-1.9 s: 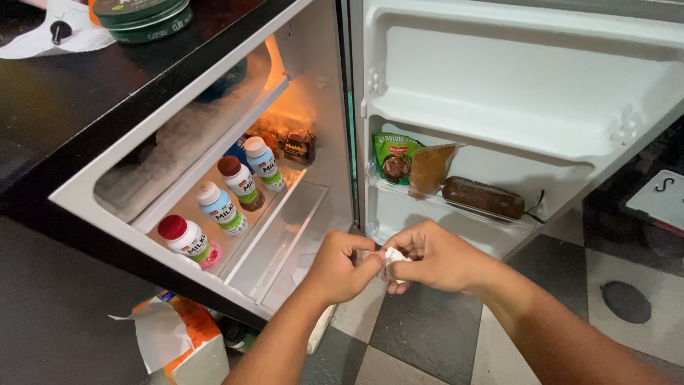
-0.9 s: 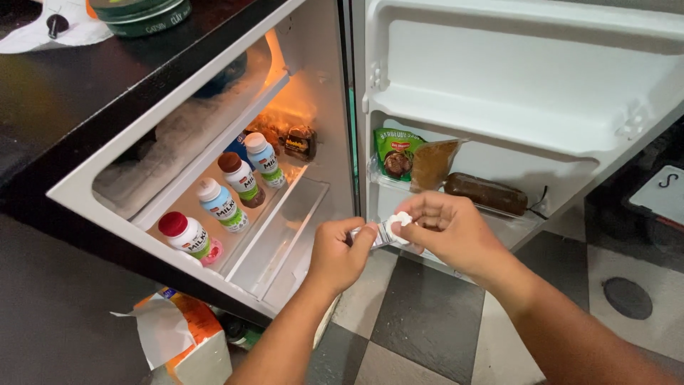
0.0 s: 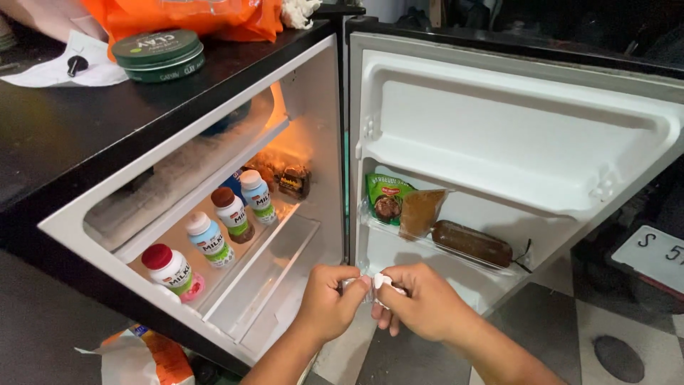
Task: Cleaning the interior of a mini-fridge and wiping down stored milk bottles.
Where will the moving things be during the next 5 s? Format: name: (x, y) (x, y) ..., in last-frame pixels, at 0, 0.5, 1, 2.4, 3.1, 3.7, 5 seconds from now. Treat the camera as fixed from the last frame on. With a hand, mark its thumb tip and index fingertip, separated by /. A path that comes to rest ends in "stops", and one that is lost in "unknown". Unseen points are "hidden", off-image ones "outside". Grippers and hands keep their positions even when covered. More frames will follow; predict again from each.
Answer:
crumpled white tissue: (383, 282) (394, 252) (401, 250) (380, 263) (423, 271) hidden (536, 252)
clear plastic door shelf rail: (363, 287) (372, 265) (380, 258) (369, 252) (380, 250) (399, 239) (363, 125)
left hand: (366, 279)/(356, 295) (377, 258)/(368, 270) (381, 249)/(377, 256) (352, 242)/(369, 249) (392, 261)/(378, 251) (365, 245)/(280, 218) (379, 118)/(369, 110)
right hand: (376, 286)/(376, 308) (389, 259)/(383, 279) (394, 256)/(397, 274) (379, 265)/(368, 261) (403, 256)/(387, 259) (527, 224)/(498, 227) (503, 236)/(507, 224)

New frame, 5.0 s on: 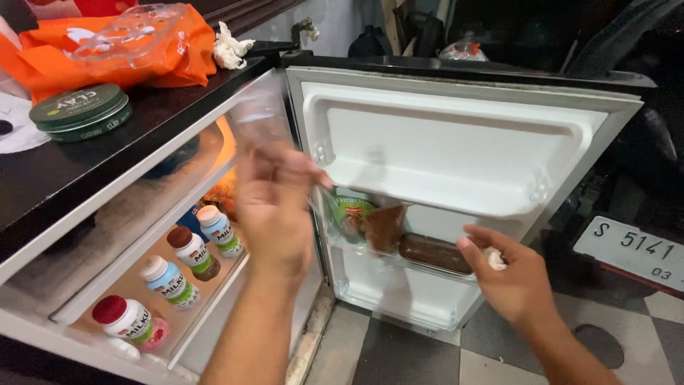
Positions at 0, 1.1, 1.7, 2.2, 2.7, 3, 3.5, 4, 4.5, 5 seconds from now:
crumpled white tissue: (495, 259) (489, 242) (554, 222) (574, 236) (571, 234) (574, 239) (562, 242) (498, 257) stops
clear plastic door shelf rail: (294, 160) (460, 219) (435, 182) (432, 188) stops
left hand: (299, 157)/(290, 149) (293, 162)/(272, 161) (297, 159)/(304, 162) (326, 169)/(316, 157) (321, 168)/(302, 153) (321, 182)/(316, 163) (278, 212)/(256, 206) (251, 243)/(216, 255) (249, 238)/(218, 244) (252, 239)/(244, 246)
right hand: (461, 246)/(466, 232) (450, 220)/(433, 220) (530, 191)/(601, 170) (558, 201)/(564, 197) (552, 203)/(571, 192) (557, 205)/(561, 206) (557, 209)/(569, 202) (484, 234)/(503, 214) (480, 232)/(497, 216) (478, 233)/(490, 216)

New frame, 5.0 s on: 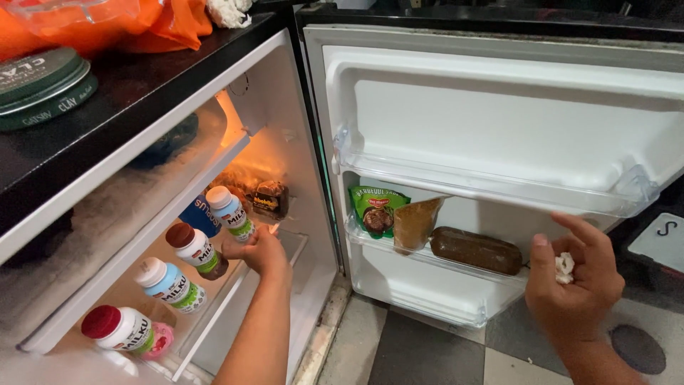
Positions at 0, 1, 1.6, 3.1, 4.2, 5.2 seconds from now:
crumpled white tissue: (563, 267) (573, 272) (476, 261) (359, 344) (404, 302) (384, 330)
light blue Milku bottle with white cap: (232, 215) (235, 212) (365, 238) (350, 330) (388, 351) (374, 333)
left hand: (264, 227)/(255, 234) (259, 216)/(242, 215) (353, 224)/(376, 225) (331, 303)/(368, 305) (352, 318)/(376, 321) (368, 305)/(365, 305)
right hand: (542, 238)/(560, 219) (548, 241)/(567, 223) (465, 282)/(473, 242) (367, 360)/(363, 339) (408, 312)/(408, 296) (388, 349)/(390, 331)

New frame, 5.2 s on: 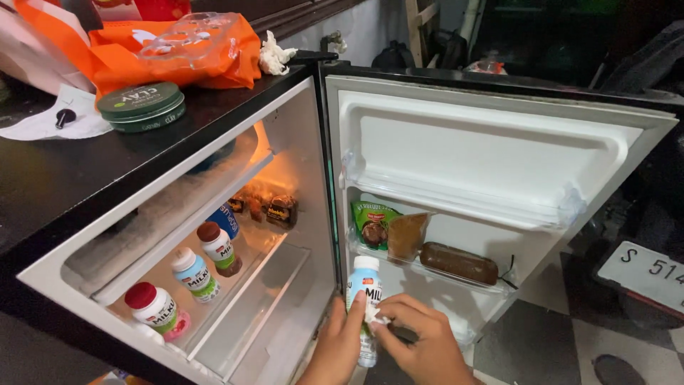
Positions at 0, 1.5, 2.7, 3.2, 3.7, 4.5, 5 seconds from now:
crumpled white tissue: (373, 313) (384, 351) (393, 302) (402, 297) (388, 292) (376, 292) (378, 287)
light blue Milku bottle with white cap: (364, 308) (380, 314) (391, 305) (401, 300) (386, 292) (365, 315) (367, 310)
left hand: (361, 297)/(359, 302) (371, 302)/(385, 308) (380, 285)/(403, 308) (389, 281)/(411, 302) (376, 279)/(398, 295) (342, 297)/(365, 298) (366, 303)/(362, 290)
right hand: (376, 328)/(378, 314) (379, 340)/(385, 335) unknown

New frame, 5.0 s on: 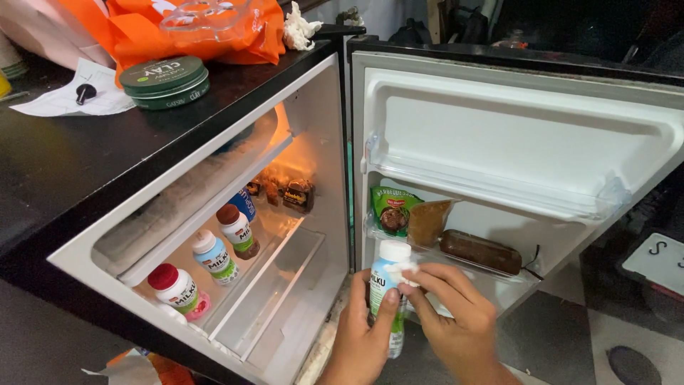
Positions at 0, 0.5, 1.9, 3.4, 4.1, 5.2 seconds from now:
crumpled white tissue: (404, 274) (422, 254) (393, 279) (379, 298) (372, 295) (370, 306)
light blue Milku bottle with white cap: (390, 296) (393, 302) (374, 308) (349, 287) (349, 292) (333, 292)
left hand: (390, 289)/(384, 276) (377, 284)/(390, 272) (337, 262)/(391, 266) (321, 263)/(350, 260) (311, 266)/(355, 270) (300, 270)/(331, 270)
right hand: (404, 288)/(409, 270) (421, 279)/(422, 261) (395, 288)/(396, 284) (381, 306)/(381, 298) (383, 309)/(378, 299) (372, 317)/(379, 307)

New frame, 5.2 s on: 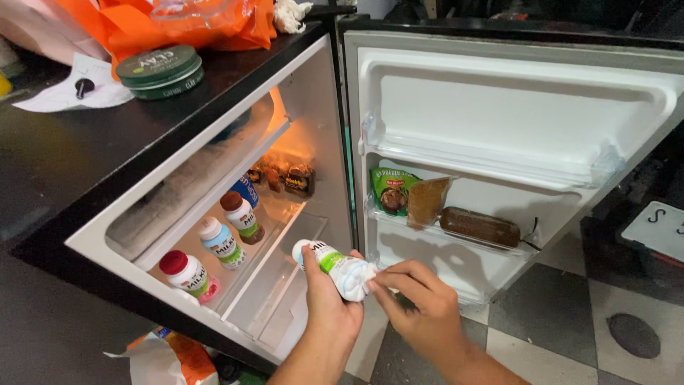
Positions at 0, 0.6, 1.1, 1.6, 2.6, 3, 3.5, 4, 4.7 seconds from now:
crumpled white tissue: (370, 278) (372, 272) (408, 265) (416, 263) (399, 244) (390, 278) (384, 283) stops
light blue Milku bottle with white cap: (336, 268) (338, 256) (378, 269) (380, 285) (376, 279) (350, 259) (280, 183) (273, 181) (272, 189)
left hand: (302, 248)/(333, 248) (297, 236)/(347, 237) (362, 244)/(379, 241) (357, 244)/(393, 252) (352, 245)/(384, 255) (345, 242)/(348, 238) (298, 182)/(266, 168) (294, 177)/(244, 162) (258, 195)/(231, 164)
right hand: (372, 288)/(379, 279) (376, 287)/(378, 273) (391, 266)/(395, 256) (404, 257)/(398, 255) (404, 254)/(405, 244) (387, 285)/(389, 277) (387, 292)/(386, 284) (389, 295)/(387, 291) (388, 295)/(385, 290)

